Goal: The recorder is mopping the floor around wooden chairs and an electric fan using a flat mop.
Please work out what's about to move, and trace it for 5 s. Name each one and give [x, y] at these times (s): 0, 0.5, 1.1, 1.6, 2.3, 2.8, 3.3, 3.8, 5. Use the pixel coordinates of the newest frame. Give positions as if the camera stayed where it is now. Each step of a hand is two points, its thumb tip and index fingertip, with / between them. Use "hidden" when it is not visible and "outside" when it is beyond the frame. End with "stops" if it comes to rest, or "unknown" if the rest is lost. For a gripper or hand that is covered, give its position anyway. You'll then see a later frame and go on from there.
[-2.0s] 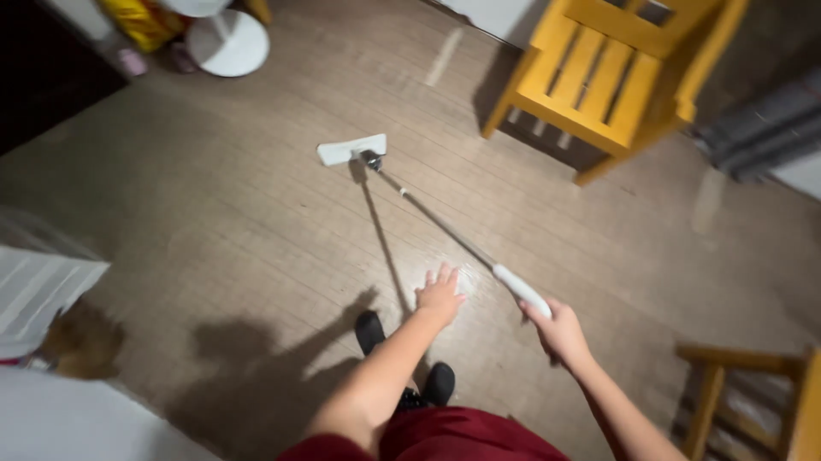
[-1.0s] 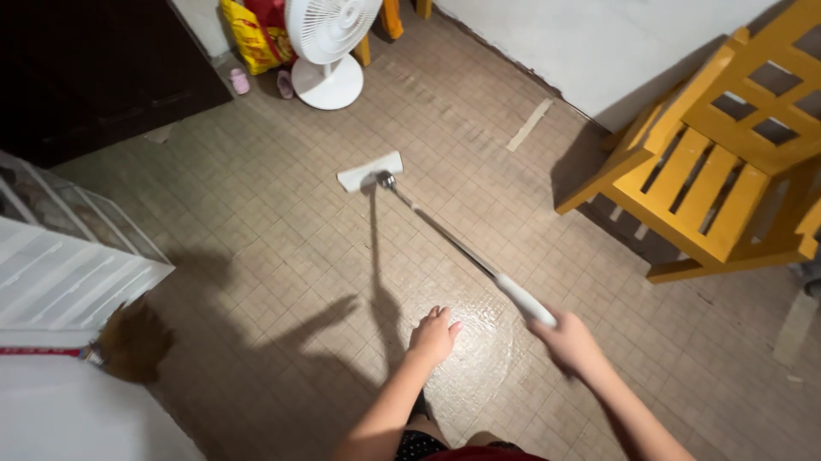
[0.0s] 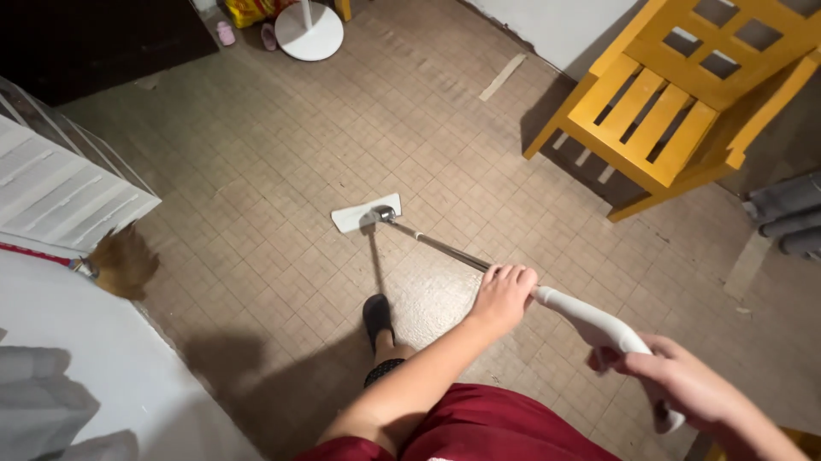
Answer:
flat mop with metal pole and white grip: [464, 257] [449, 249] [345, 139] [399, 201] [289, 100] [320, 139] [252, 54] [249, 57] [192, 75]
left hand: [529, 293]/[528, 285] [518, 279]/[518, 269] [395, 231]/[383, 212] [443, 236]/[438, 206] [355, 209]/[337, 185] [349, 176]/[342, 162] [292, 144]/[283, 129] [284, 123]/[275, 110] [227, 113]/[216, 101]
right hand: [625, 359]/[598, 350] [608, 344]/[608, 316] [409, 173]/[414, 151] [505, 261]/[514, 235] [347, 133]/[351, 119] [399, 186]/[404, 163] [317, 80]/[321, 67] [314, 92]/[312, 76] [275, 99]/[273, 79]

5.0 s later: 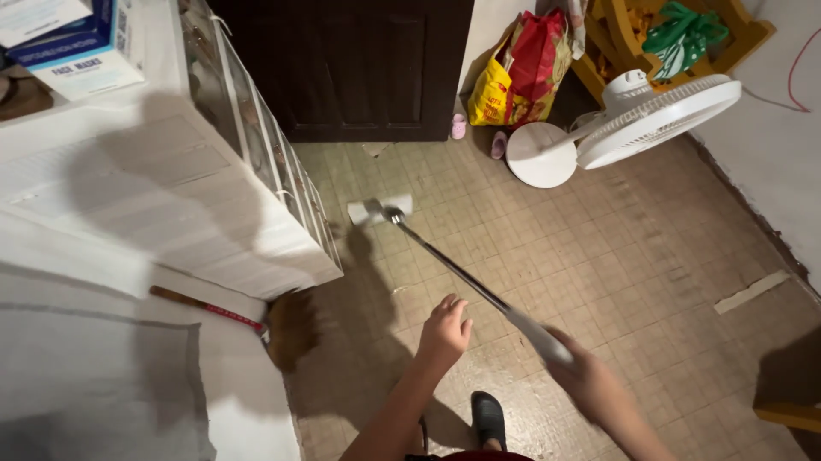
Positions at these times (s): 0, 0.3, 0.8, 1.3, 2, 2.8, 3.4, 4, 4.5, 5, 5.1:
flat mop with metal pole and white grip: [459, 271] [410, 217] [401, 247] [426, 288] outside [526, 395] [467, 287] [437, 223] [450, 315] [419, 266] [440, 309]
left hand: [470, 322]/[464, 300] [439, 332]/[432, 310] [441, 318]/[447, 278] [465, 350]/[477, 316] outside outside [505, 406]/[491, 376] [469, 371]/[456, 345] [478, 370]/[464, 346] [450, 389]/[436, 366] [476, 405]/[463, 378]
right hand: [543, 360]/[546, 326] [463, 289]/[465, 262] [449, 336]/[458, 302] [487, 393]/[503, 374] outside outside [522, 383]/[531, 364] [481, 277]/[486, 282] [539, 428]/[548, 401] [476, 339]/[484, 327] [513, 400]/[520, 384]

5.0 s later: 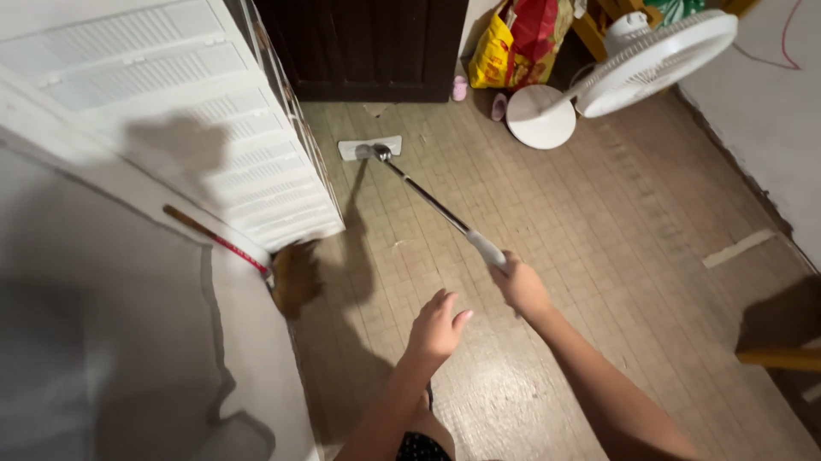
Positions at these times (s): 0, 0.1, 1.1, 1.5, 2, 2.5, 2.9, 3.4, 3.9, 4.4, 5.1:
flat mop with metal pole and white grip: [435, 204] [457, 240] [482, 375] outside [520, 377] [597, 456] [553, 358] [571, 394] [539, 325] [598, 400] [601, 330]
left hand: [469, 312]/[454, 295] [493, 325]/[480, 303] [509, 421]/[517, 409] outside [549, 430]/[554, 419] outside [559, 441]/[556, 390] [556, 442]/[551, 393] [522, 413]/[530, 375] [553, 448]/[561, 410] [559, 432]/[577, 398]
right hand: [491, 266]/[497, 258] [527, 314]/[533, 303] outside outside outside outside outside outside [562, 438]/[579, 423] outside [620, 442]/[637, 431]

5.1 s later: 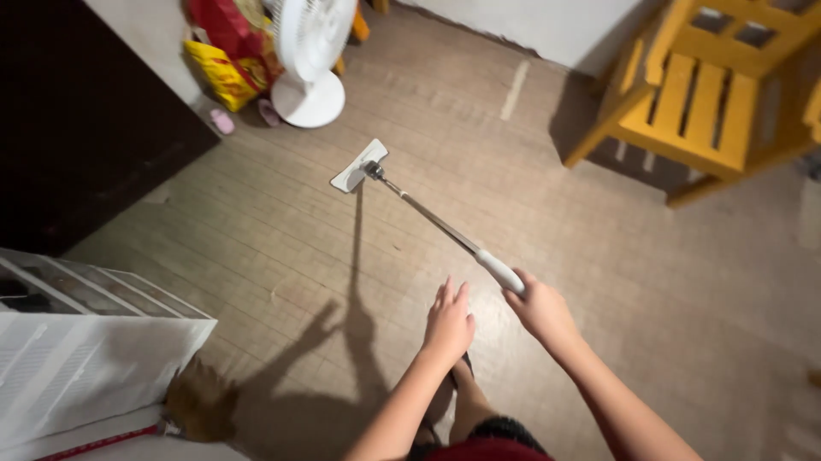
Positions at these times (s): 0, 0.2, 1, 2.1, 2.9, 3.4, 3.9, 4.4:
flat mop with metal pole and white grip: [440, 224] [412, 197] [384, 171] [334, 164] [462, 332] [554, 398] outside outside
left hand: [472, 319]/[465, 284] [462, 302]/[451, 271] [439, 266]/[425, 243] [400, 284]/[383, 262] [501, 360]/[509, 357] [593, 425]/[591, 391] outside outside
right hand: [504, 292]/[511, 272] [465, 256]/[469, 241] [457, 211]/[454, 208] [403, 193]/[396, 182] [574, 453]/[579, 421] outside outside outside

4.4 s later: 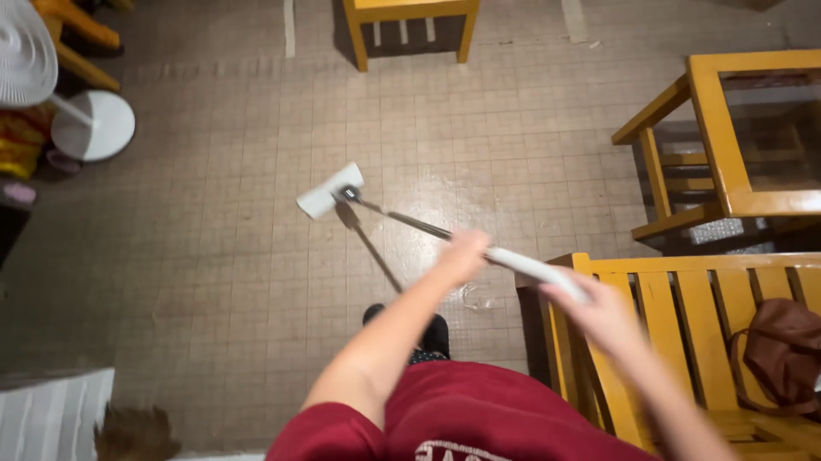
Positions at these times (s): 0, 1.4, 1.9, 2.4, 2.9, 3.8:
flat mop with metal pole and white grip: [436, 230] [564, 262] [504, 217] [513, 172] [465, 115] [417, 86]
left hand: [490, 257]/[485, 254] [643, 310]/[643, 303] [552, 284]/[549, 272] [567, 216]/[559, 208] [511, 158]/[504, 152] [469, 90]/[459, 93]
right hand: [546, 293]/[547, 276] [781, 434]/[786, 401] [624, 337]/[634, 315] [660, 253]/[662, 231] [572, 157]/[573, 147] [527, 60]/[515, 54]

